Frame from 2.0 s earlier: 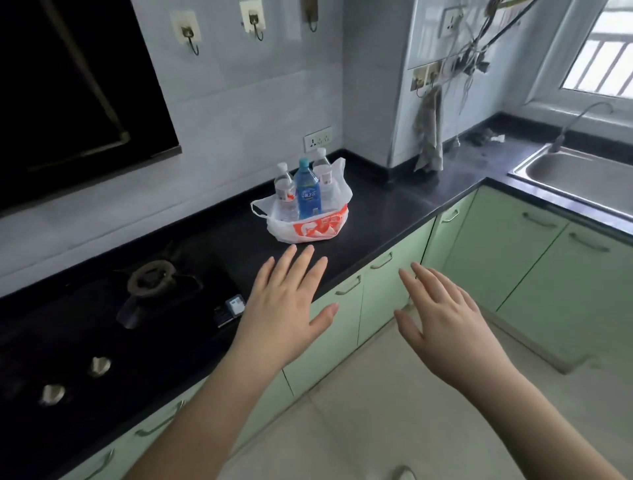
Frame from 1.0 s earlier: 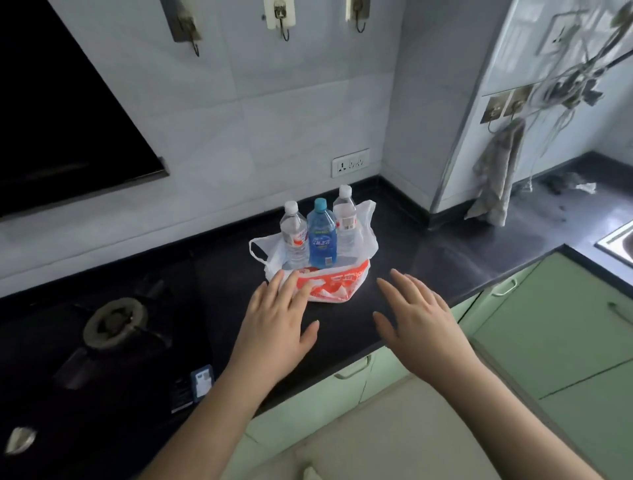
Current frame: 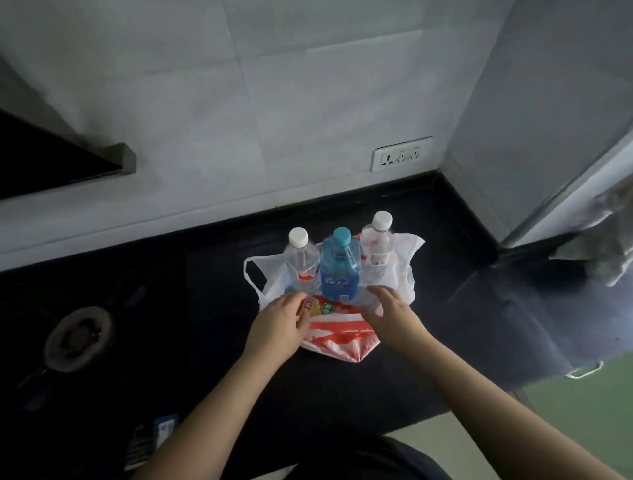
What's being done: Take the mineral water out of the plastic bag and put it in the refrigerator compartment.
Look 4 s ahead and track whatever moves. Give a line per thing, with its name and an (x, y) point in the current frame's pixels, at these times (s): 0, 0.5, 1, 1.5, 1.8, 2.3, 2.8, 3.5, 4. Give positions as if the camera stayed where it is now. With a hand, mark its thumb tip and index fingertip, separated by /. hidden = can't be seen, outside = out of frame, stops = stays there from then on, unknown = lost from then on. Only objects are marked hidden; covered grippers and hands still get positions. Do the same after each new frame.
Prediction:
clear water bottle with red and white label: (303, 263) (303, 264) (304, 262) (296, 284) (279, 295) (151, 365) outside outside hidden
clear water bottle with red and white label: (376, 248) (376, 248) (377, 250) (394, 266) (405, 272) (360, 315) (337, 403) outside hidden
left hand: (309, 312)/(308, 295) (319, 284)/(300, 268) (323, 277)/(304, 263) (324, 302)/(302, 286) (315, 315)/(294, 290) (160, 386)/(223, 341) outside/(210, 424) outside unknown
right hand: (361, 305)/(368, 283) (361, 277)/(380, 258) (358, 268)/(376, 249) (366, 288)/(387, 264) (367, 302)/(387, 274) (351, 339)/(330, 326) (365, 448)/(308, 385) outside unknown

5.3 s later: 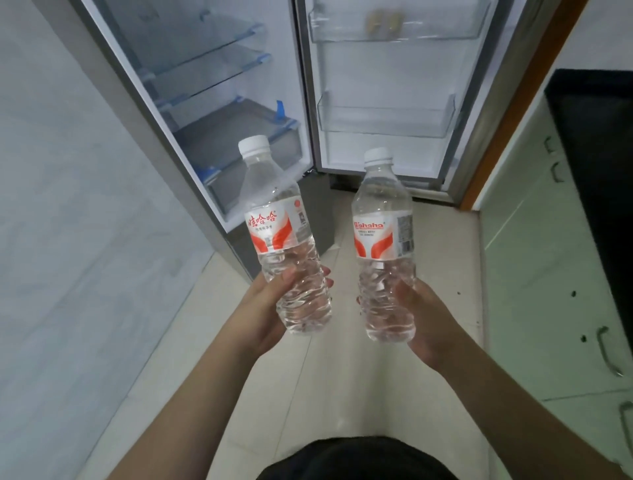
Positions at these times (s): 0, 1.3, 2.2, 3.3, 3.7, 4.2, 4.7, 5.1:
clear water bottle with red and white label: (284, 238) (218, 57) (177, 0) (152, 4) (152, 3) (149, 1) outside outside
clear water bottle with red and white label: (384, 247) (286, 50) outside outside outside outside stops
left hand: (304, 269)/(317, 260) (243, 75)/(246, 91) (206, 27)/(194, 28) (175, 23)/(150, 21) (180, 26)/(149, 21) (175, 28)/(148, 15) (174, 22)/(146, 10) (166, 14)/(140, 7)
right hand: (388, 284)/(359, 284) (294, 69)/(284, 92) (230, 18)/(223, 22) (184, 18)/(185, 6) (180, 18)/(179, 3) (176, 20)/(174, 6) (173, 18)/(170, 5) (178, 14)/(181, 7)

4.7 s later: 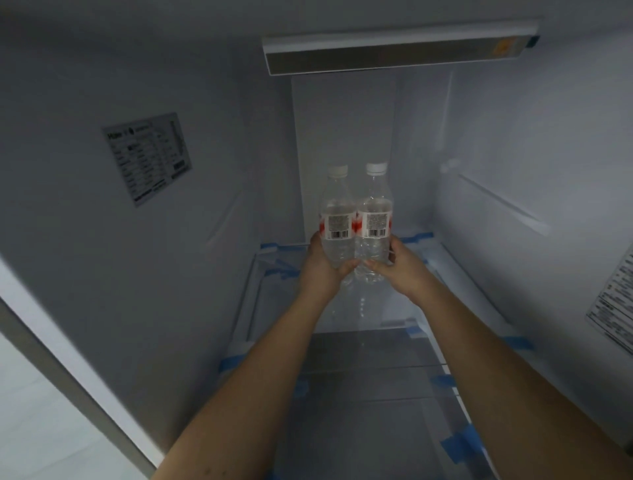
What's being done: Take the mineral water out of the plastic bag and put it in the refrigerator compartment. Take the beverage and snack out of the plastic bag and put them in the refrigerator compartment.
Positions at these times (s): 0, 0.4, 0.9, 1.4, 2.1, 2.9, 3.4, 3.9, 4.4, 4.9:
left hand: (359, 262)/(332, 233) (350, 257)/(323, 234) (330, 329)/(316, 293) (326, 453)/(314, 393) outside unknown
right hand: (359, 260)/(370, 235) (370, 260)/(386, 240) (388, 297)/(394, 293) outside/(420, 431) outside unknown

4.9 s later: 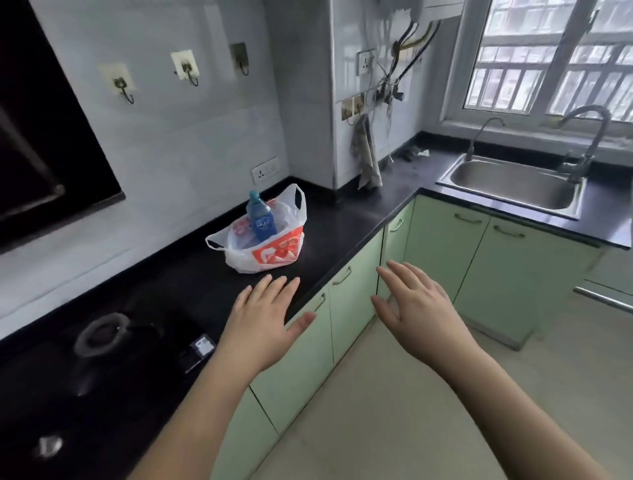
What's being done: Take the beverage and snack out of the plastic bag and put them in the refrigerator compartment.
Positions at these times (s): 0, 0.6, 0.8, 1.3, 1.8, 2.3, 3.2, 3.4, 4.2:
blue beverage bottle: (261, 218) (261, 218) (261, 218) (261, 218) (261, 218) (261, 218) (261, 218) (260, 218) (232, 205)
red snack packet: hidden hidden hidden (255, 245) (255, 245) (255, 245) (255, 245) (255, 245) (264, 236)
left hand: (312, 309)/(295, 271) (309, 242)/(290, 225) (318, 228)/(300, 214) (280, 235)/(263, 227) (257, 240)/(246, 230) (261, 229)/(247, 217) (278, 218)/(248, 219) (277, 215)/(247, 219) (247, 205)/(223, 203)
right hand: (373, 297)/(378, 266) (356, 232)/(357, 212) (358, 219)/(357, 201) (307, 225)/(305, 211) (278, 228)/(279, 218) (278, 216)/(277, 213) (277, 247)/(275, 239) (277, 247)/(277, 240) (274, 232)/(273, 231)

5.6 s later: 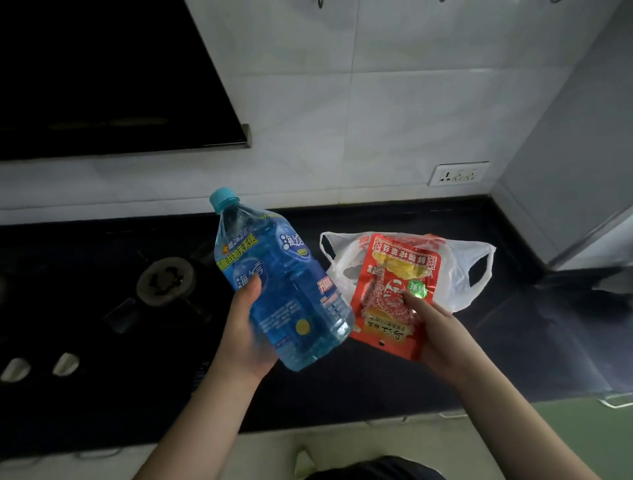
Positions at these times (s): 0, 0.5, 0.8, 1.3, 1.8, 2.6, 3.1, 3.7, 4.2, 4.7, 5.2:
blue beverage bottle: (282, 283) (307, 334) (311, 400) outside hidden hidden hidden hidden hidden hidden hidden
red snack packet: (395, 296) (415, 330) (404, 376) outside hidden hidden hidden hidden hidden hidden hidden
left hand: (272, 276)/(296, 257) (324, 342)/(292, 307) (336, 412)/(282, 372) outside unknown
right hand: (401, 292)/(393, 289) (410, 317)/(399, 314) (392, 353)/(380, 348) outside outside unknown

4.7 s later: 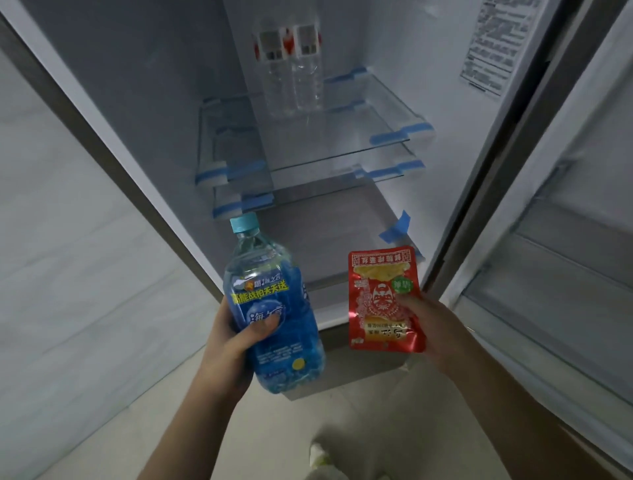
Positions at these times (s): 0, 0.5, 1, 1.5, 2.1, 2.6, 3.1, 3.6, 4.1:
blue beverage bottle: (273, 307) (264, 242) (264, 231) (257, 227) (270, 218) (297, 200) (295, 138) (295, 67) (296, 76)
red snack packet: (386, 300) (284, 199) (299, 191) (296, 188) (288, 155) stops
left hand: (278, 322)/(276, 289) (269, 249)/(265, 235) (271, 230)/(261, 227) (263, 219)/(254, 224) (277, 213)/(268, 213) (304, 197)/(294, 191) (300, 150)/(286, 128) (307, 77)/(283, 56) (310, 89)/(285, 63)
right hand: (394, 295)/(386, 292) (340, 243)/(338, 246) (325, 236)/(326, 240) (318, 230)/(316, 234) (328, 226)/(322, 232) (325, 202)/(321, 179) (316, 166)/(320, 117) (313, 104)/(318, 53) (312, 107)/(319, 66)

